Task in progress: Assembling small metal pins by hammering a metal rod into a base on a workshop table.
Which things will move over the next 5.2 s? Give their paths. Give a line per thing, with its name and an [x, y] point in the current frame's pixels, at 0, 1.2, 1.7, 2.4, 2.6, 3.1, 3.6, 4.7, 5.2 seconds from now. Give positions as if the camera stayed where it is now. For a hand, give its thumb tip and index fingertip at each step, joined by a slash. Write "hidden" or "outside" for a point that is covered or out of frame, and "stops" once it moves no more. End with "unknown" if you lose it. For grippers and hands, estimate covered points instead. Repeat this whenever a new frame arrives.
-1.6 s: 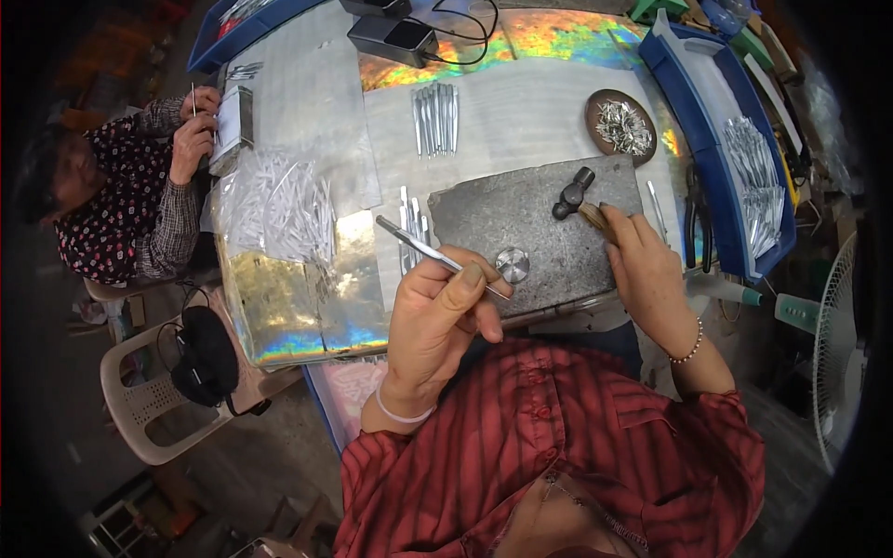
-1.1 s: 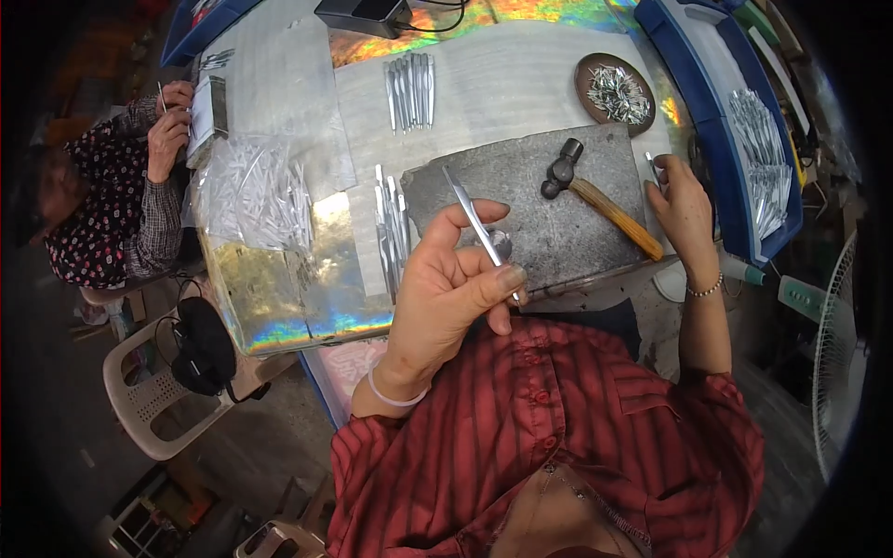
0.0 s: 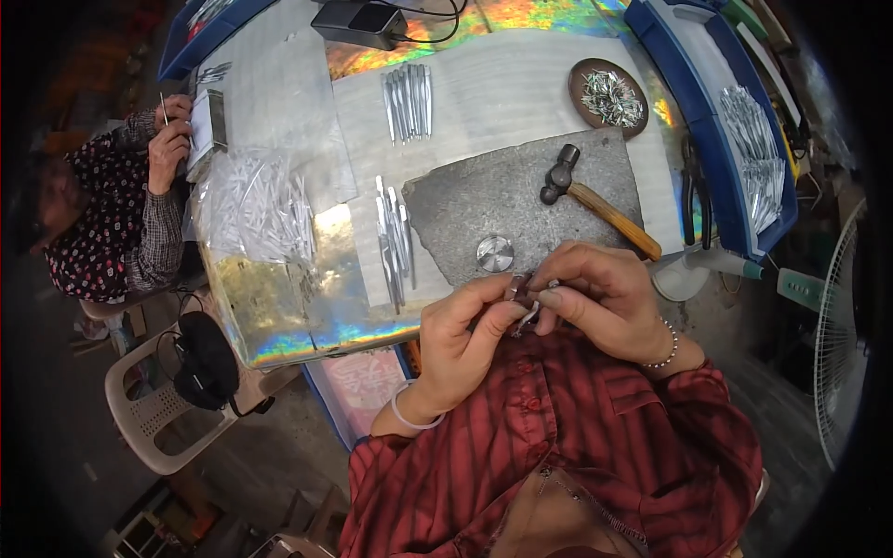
slim silver metal rod: [513, 296] [534, 299] [531, 291] [551, 300] [562, 304] [570, 313] [578, 311] [575, 304] [556, 328]
tapered silver metal tool: [533, 311] [540, 295] [529, 292] [552, 297] [560, 304] [561, 309] [562, 305] [648, 192] [648, 192]
left hand: [517, 307]/[516, 281] [531, 324]/[523, 317] [531, 263]/[530, 263] [566, 277]/[559, 276] [581, 285]/[571, 285] [587, 289]/[578, 293] [594, 292]/[586, 290] [544, 320]/[531, 312] [552, 336]/[552, 316]
right hand: [551, 296]/[541, 284] [543, 305]/[549, 294] [517, 223]/[536, 234] [555, 230]/[570, 241] [571, 238]/[585, 249] [579, 248]/[589, 260] [590, 255]/[594, 264] [598, 307]/[587, 285] [567, 303]/[568, 300]

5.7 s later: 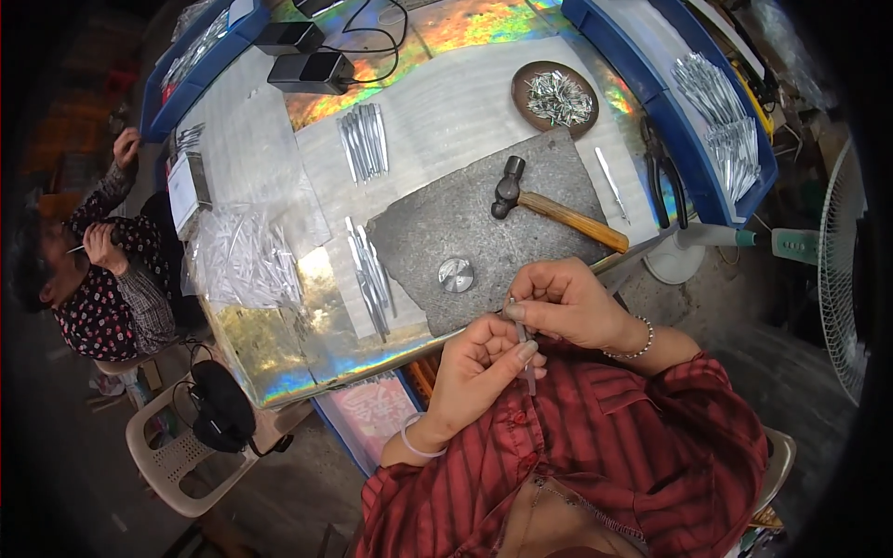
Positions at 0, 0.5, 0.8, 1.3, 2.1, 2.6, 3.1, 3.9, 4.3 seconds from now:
slim silver metal rod: [526, 349] [521, 342] [518, 340] [519, 342] [516, 346] [513, 356] [511, 353] [491, 284] [368, 249]
left hand: [524, 349]/[521, 344] [518, 342]/[517, 337] [518, 342]/[523, 327] [526, 350]/[520, 336] [523, 348]/[520, 338] [510, 345]/[520, 345] [504, 339]/[521, 339] [462, 310]/[474, 285] [342, 239]/[359, 225]
right hand: [515, 313]/[517, 314] [504, 307]/[509, 309] [504, 304]/[508, 308] [509, 303]/[509, 311] [504, 307]/[502, 315] [497, 322]/[507, 315] [495, 314]/[500, 310] [508, 269]/[509, 259] [493, 301]/[483, 273]

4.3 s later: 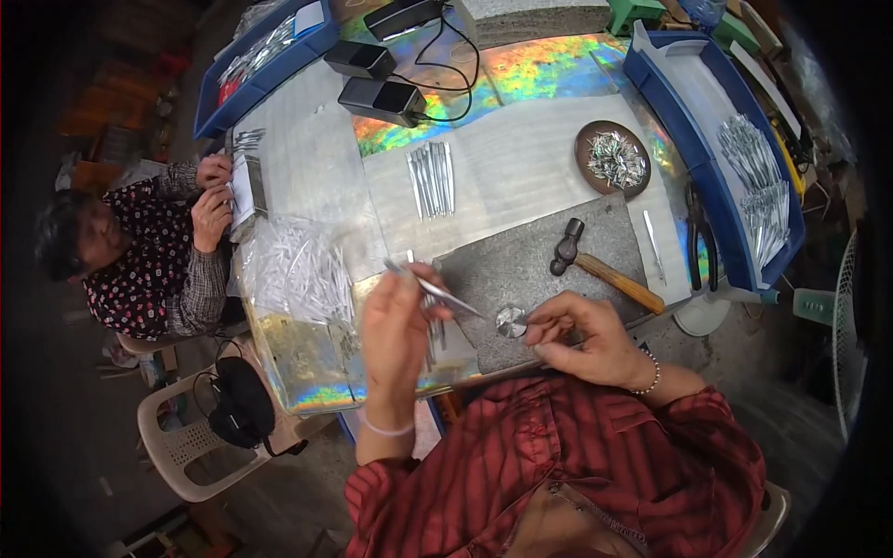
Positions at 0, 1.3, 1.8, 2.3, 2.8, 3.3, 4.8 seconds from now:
slim silver metal rod: [434, 290] hidden hidden hidden hidden [396, 342] [546, 373]
right hand: [540, 349]/[535, 324] [544, 345]/[544, 337] [543, 339]/[542, 332] [553, 332]/[555, 326] [547, 336]/[548, 332] [546, 341]/[547, 337] [548, 358]/[543, 354]

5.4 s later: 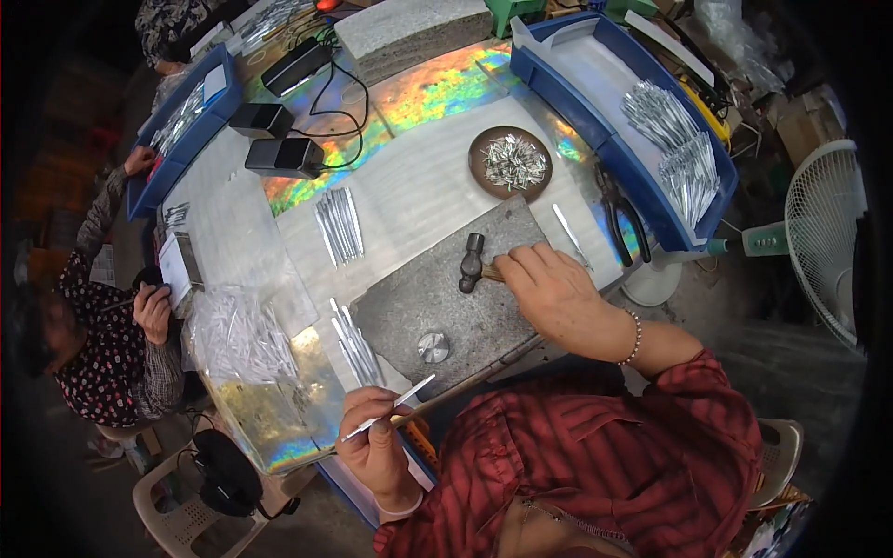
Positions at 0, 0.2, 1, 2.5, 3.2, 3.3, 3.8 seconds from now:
ball-peen hammer with wooden handle: [497, 275] [498, 269] [526, 164] [474, 340] [469, 343] [467, 347] [477, 313]
slim silver metal rod: [391, 407] [386, 405] [419, 381] [398, 369] [392, 381] [395, 385] [378, 384]
left hand: [385, 422]/[384, 404] [391, 407]/[388, 398] [427, 375]/[425, 364] [410, 383]/[424, 369] [427, 380]/[427, 371] [432, 382]/[432, 376] [392, 387]/[399, 378]
right hand: [527, 290]/[508, 263] [526, 282]/[510, 255] [529, 161]/[534, 154] [466, 373]/[453, 363] [461, 376]/[454, 366] [459, 379]/[454, 369] [471, 337]/[463, 338]

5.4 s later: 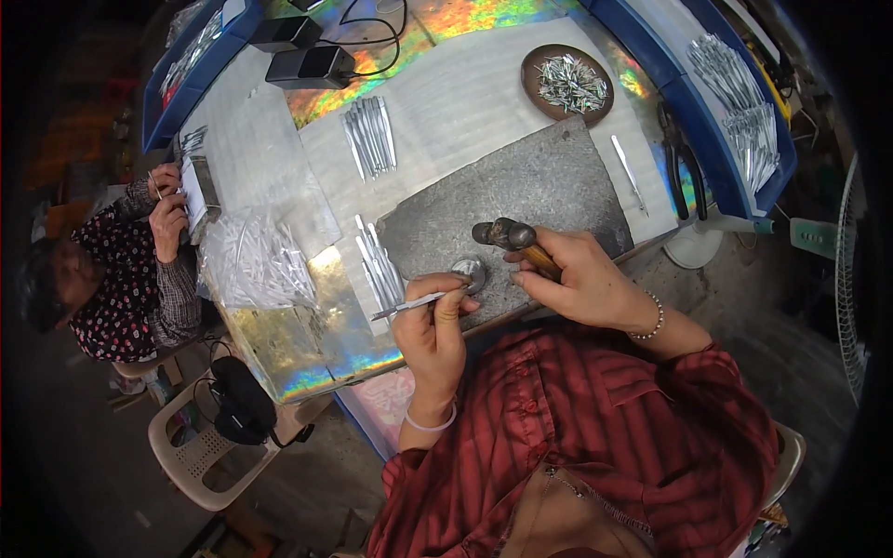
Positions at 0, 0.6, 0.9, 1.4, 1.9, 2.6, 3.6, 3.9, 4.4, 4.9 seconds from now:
ball-peen hammer with wooden handle: [530, 251] [530, 253] [524, 252] [452, 392] [436, 339] [440, 377] [415, 357] [446, 404] [475, 418] hidden
slim silver metal rod: [419, 301] [424, 306] [478, 318] [489, 303] [491, 294] hidden hidden [482, 299] [486, 295] [490, 291]
left hand: [453, 288]/[456, 283] [458, 289]/[458, 284] [474, 294]/[476, 288] [505, 315]/[487, 288] [474, 291]/[482, 283] [486, 301]/[486, 291] [478, 294]/[478, 285] [468, 291]/[480, 287] [474, 289]/[480, 283] [468, 296]/[483, 282]
right hand: [525, 277]/[519, 253] [525, 280]/[525, 258] [525, 278]/[521, 254] [509, 351]/[498, 336] [561, 322]/[530, 263] [506, 350]/[480, 320] [510, 341]/[490, 298] [582, 347]/[546, 292] [591, 366]/[551, 317] [608, 404]/[594, 367]

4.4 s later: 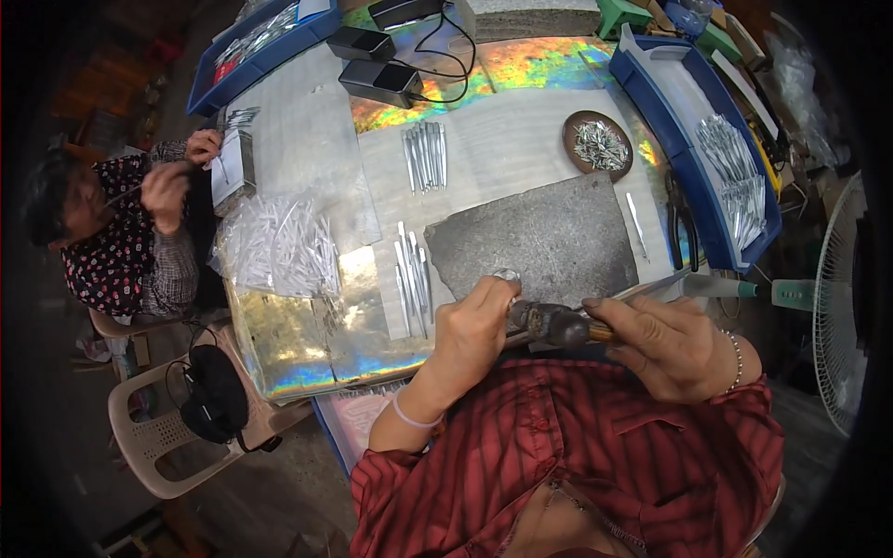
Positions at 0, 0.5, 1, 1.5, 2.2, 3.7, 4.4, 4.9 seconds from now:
ball-peen hammer with wooden handle: [583, 328] [766, 482] [567, 238] stops
slim silver metal rod: [517, 305] [520, 303] [431, 282] [468, 268] [491, 273] [535, 307] [536, 329] [536, 334]
tapered silver metal tool: [638, 225] [638, 225] [638, 225] [634, 208] [657, 238] [547, 297] [543, 330] [543, 335]
left hand: [506, 299]/[514, 293] [498, 306]/[516, 293] [457, 290]/[470, 289] [495, 284]/[503, 286] [502, 281]/[514, 286] [532, 326]/[531, 318] [534, 319]/[539, 316] [536, 318]/[540, 313]
right hand: [615, 357]/[600, 296] [639, 373]/[634, 332] [594, 271]/[584, 233] [633, 225]/[637, 202] [651, 216]/[653, 210] [544, 315]/[553, 301] [540, 297]/[550, 298] [543, 298]/[551, 301]

